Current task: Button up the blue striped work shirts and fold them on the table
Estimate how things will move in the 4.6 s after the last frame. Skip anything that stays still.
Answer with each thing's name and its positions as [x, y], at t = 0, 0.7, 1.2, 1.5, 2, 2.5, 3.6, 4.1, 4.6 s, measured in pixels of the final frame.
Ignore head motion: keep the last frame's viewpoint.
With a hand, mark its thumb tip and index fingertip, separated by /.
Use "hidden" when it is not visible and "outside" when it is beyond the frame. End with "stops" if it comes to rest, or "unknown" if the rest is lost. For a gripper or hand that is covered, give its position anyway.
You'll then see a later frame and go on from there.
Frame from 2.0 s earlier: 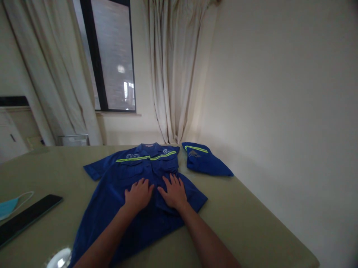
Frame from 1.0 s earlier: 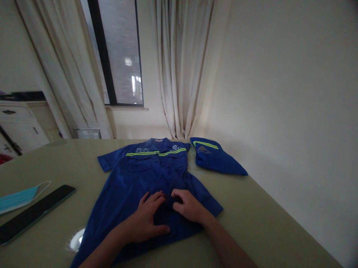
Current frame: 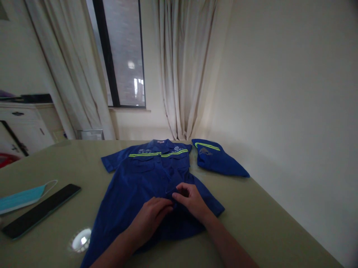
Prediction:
left hand: [171, 211]/[174, 207] [165, 202]/[168, 203] [163, 193]/[169, 191] [163, 194]/[169, 193] [164, 197]/[171, 196] [162, 197]/[169, 195] [165, 198]/[167, 197] [165, 199]/[165, 197] [165, 199]/[167, 195]
right hand: [172, 196]/[176, 195] [171, 199]/[169, 199] [170, 190]/[169, 189] [169, 192]/[168, 192] [170, 193]/[169, 195] [169, 192]/[168, 192] [170, 195]/[168, 194] stops

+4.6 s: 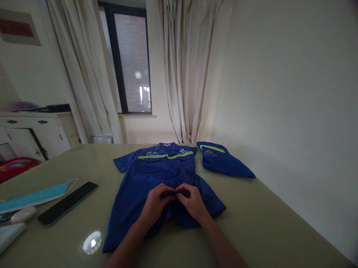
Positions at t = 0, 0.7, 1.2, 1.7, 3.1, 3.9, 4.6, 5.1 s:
left hand: [172, 196]/[175, 193] [171, 196]/[172, 197] [169, 198]/[171, 201] [170, 199]/[174, 205] [174, 195]/[174, 202] [168, 202]/[171, 201] [170, 196]/[173, 194] [170, 198]/[173, 200]

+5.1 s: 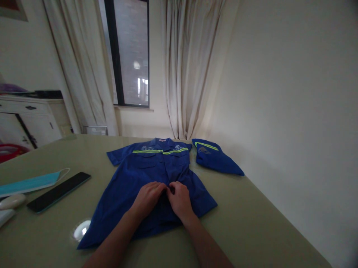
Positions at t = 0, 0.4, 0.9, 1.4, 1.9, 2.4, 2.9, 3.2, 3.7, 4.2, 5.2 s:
blue striped work shirt: [157, 181] [157, 181] [157, 181] [157, 182] [157, 182] [157, 183] [157, 184] [157, 187] [157, 190] [157, 192] [158, 194]
left hand: [163, 191]/[166, 193] [162, 190]/[169, 186] [161, 187]/[167, 188] [164, 191]/[164, 194] [161, 194]/[162, 196] [160, 191]/[163, 191] [165, 191]/[165, 196] [157, 188]/[162, 183] [164, 184]/[164, 184] [164, 184]/[167, 186] [165, 184]/[168, 186]
right hand: [168, 188]/[167, 191] [168, 184]/[165, 192] [168, 188]/[164, 188] [167, 194]/[164, 193] [166, 195]/[165, 194] [166, 188]/[165, 189] [169, 184]/[168, 189] [163, 192]/[167, 185] [172, 187]/[173, 187] [169, 181]/[167, 182] [171, 183]/[168, 183]

